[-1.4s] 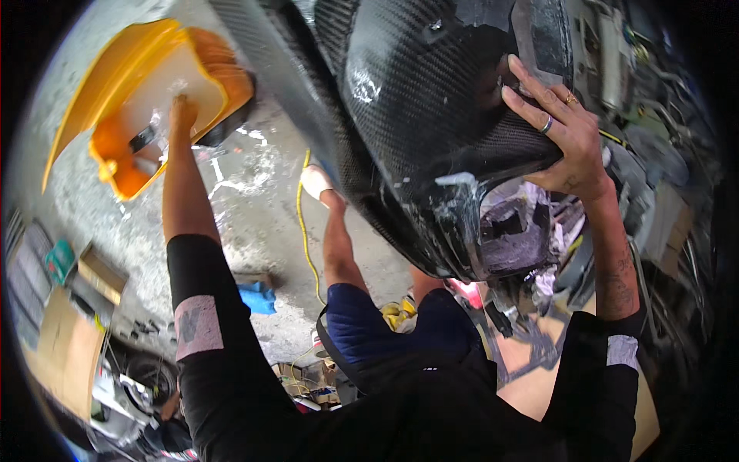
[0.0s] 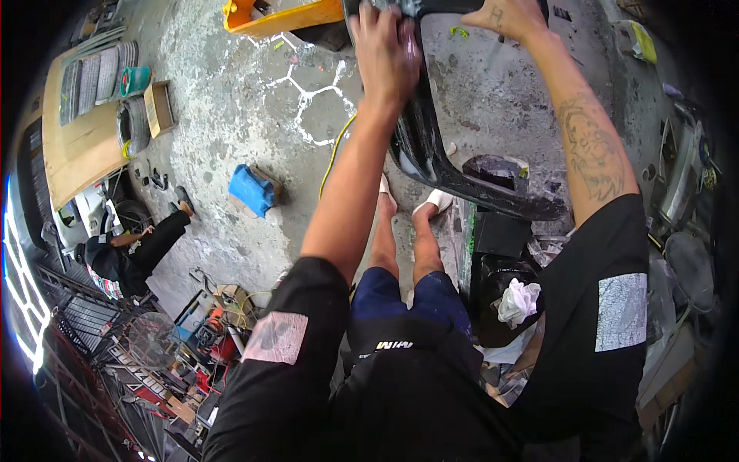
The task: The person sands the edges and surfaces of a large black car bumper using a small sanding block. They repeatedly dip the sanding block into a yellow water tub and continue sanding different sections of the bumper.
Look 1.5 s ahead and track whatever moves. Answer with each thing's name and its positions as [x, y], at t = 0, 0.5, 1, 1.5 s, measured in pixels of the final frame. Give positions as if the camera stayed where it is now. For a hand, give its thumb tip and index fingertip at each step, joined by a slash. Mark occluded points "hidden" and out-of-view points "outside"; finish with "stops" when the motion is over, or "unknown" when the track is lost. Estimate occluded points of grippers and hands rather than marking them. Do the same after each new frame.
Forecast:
large black car bumper: [420, 115] [423, 113] [430, 115] [437, 151]
small sanding block: [388, 6] [362, 33] [384, 12] [410, 67]
left hand: [407, 24]/[403, 17] [381, 31]/[357, 26] [400, 18]/[389, 17] [424, 68]/[413, 67]

